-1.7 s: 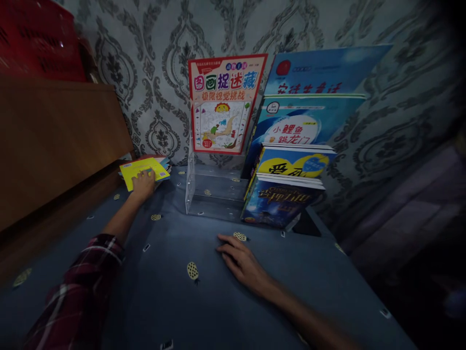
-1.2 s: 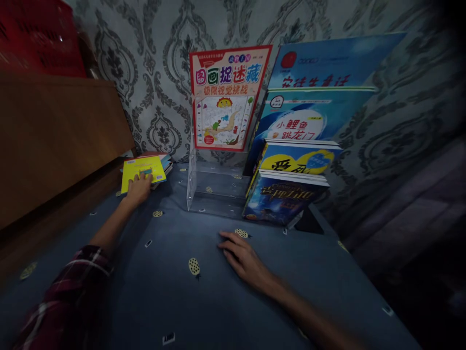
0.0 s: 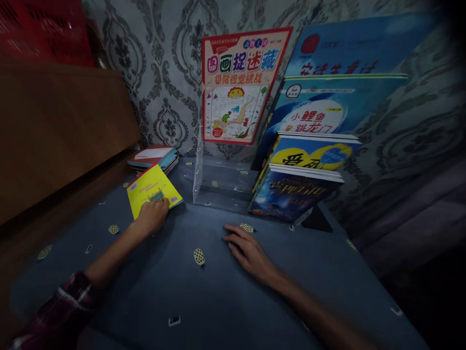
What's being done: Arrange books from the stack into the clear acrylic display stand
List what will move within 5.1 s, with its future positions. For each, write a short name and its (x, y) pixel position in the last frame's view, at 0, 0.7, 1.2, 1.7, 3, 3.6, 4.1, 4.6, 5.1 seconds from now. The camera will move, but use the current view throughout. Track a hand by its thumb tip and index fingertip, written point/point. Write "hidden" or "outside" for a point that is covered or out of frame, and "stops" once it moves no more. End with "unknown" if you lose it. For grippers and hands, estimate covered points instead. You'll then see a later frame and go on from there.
yellow math workbook: (153, 193) (159, 209) (165, 226) (183, 239) (216, 251) stops
left hand: (161, 208)/(165, 205) (154, 192)/(151, 187) (156, 207)/(151, 203) (167, 224)/(158, 220) (195, 226)/(197, 220) (192, 222)/(192, 222) (193, 223)/(193, 221) (193, 226)/(196, 219) (173, 275)/(186, 244)
right hand: (230, 243)/(220, 241) (230, 244)/(220, 241) (229, 243)/(219, 241) (233, 236)/(224, 230) (242, 241)/(236, 228) (243, 242)/(238, 229) (244, 243)/(239, 230) (247, 248)/(241, 236) (248, 248)/(242, 236)

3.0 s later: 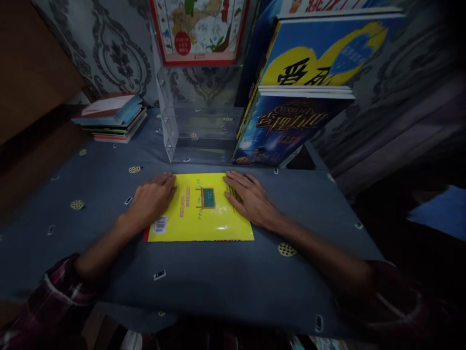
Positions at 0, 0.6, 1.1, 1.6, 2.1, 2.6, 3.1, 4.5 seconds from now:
yellow math workbook: (199, 205) (199, 205) (199, 205) (199, 211) (200, 208) (212, 217) (209, 217) (204, 216)
left hand: (173, 187)/(176, 180) (170, 183)/(170, 182) (170, 184)/(172, 181) (171, 187)/(175, 179) (157, 236)/(167, 206) (161, 218)/(180, 205) (176, 192)/(185, 188) (181, 192)/(188, 186)
right hand: (226, 193)/(219, 180) (227, 193)/(222, 181) (227, 194)/(222, 182) (231, 197)/(225, 187) (231, 198)/(226, 188) (250, 221)/(246, 209) (253, 262)/(242, 250) (222, 189)/(217, 173)

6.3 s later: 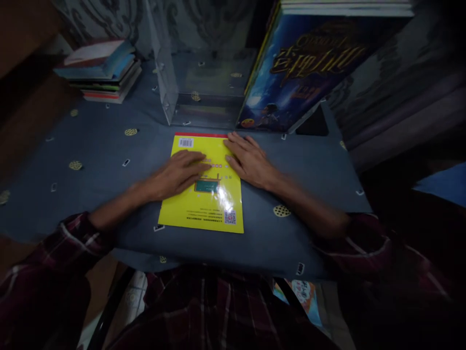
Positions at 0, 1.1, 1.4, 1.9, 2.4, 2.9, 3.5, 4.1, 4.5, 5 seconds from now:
yellow math workbook: (202, 179) (202, 179) (202, 179) (202, 179) (202, 179) (202, 179) (202, 179) (202, 172) (199, 166) (202, 168)
left hand: (200, 177)/(211, 171) (192, 169)/(201, 159) (194, 174)/(202, 165) (182, 182)/(192, 174) (178, 173)/(185, 164) (173, 179)/(188, 172) (192, 222)/(219, 208) (189, 218)/(231, 200) (184, 208)/(225, 191) (184, 216)/(217, 197)
right hand: (225, 157)/(218, 143) (195, 248)/(176, 244) (210, 244)/(191, 240) (218, 242)/(201, 238) (230, 161)/(223, 147) (232, 157)/(225, 144) (232, 170)/(219, 159) (241, 165)/(225, 159) (232, 173)/(220, 162) (230, 177)/(218, 165)

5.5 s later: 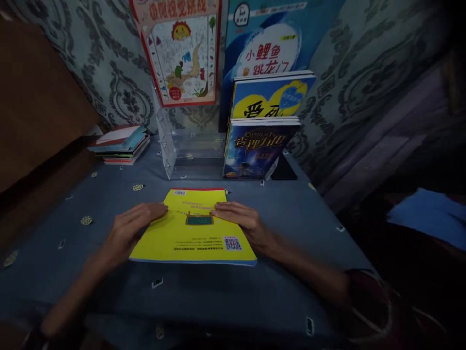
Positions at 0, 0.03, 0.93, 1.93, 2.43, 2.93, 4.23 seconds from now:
yellow math workbook: (194, 222) (193, 223) (194, 203) (190, 234) (190, 236) (190, 236) (173, 233)
left hand: (161, 237)/(169, 210) (162, 233)/(170, 210) (146, 191)/(149, 187) (165, 207)/(167, 201) (171, 203)/(175, 196) (171, 203)/(175, 197) (177, 207)/(184, 199)
right hand: (220, 227)/(209, 212) (219, 228)/(209, 213) (222, 208)/(217, 222) (210, 217)/(215, 209) (179, 218)/(169, 204) (187, 214)/(185, 197) (219, 202)/(208, 203)

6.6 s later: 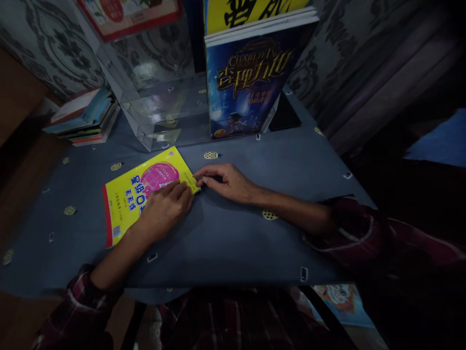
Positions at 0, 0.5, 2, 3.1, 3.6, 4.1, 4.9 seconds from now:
yellow math workbook: (149, 194) (149, 194) (145, 191) (165, 199) (168, 194) stops
left hand: (190, 195)/(188, 199) (189, 194)/(188, 198) (162, 188)/(166, 182) (155, 187)/(147, 186) (159, 183)/(148, 187) (179, 172)/(183, 171) (186, 202)/(208, 201)
right hand: (202, 178)/(190, 180) (202, 178)/(191, 181) (199, 197)/(190, 195) (203, 156)/(195, 163) (203, 155)/(192, 156) (206, 152)/(192, 153) (206, 152)/(193, 151)

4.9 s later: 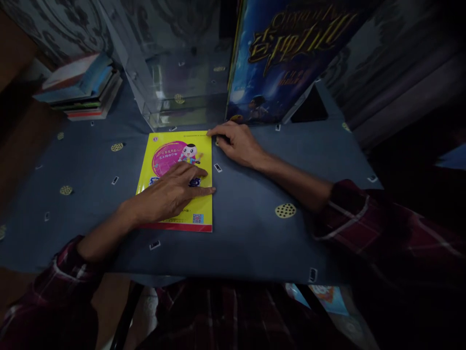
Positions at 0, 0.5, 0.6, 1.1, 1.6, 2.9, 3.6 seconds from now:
left hand: (194, 193)/(217, 194) (183, 229)/(216, 232) (183, 229)/(216, 232) (198, 234)/(215, 227) (199, 232)/(207, 226) (198, 231)/(205, 226) (172, 162)/(171, 150)
right hand: (218, 140)/(203, 137) (216, 140)/(202, 137) (214, 143)/(202, 140) (214, 177)/(202, 176) (215, 216)/(199, 216) (216, 230)/(198, 236) (216, 225)/(199, 230)

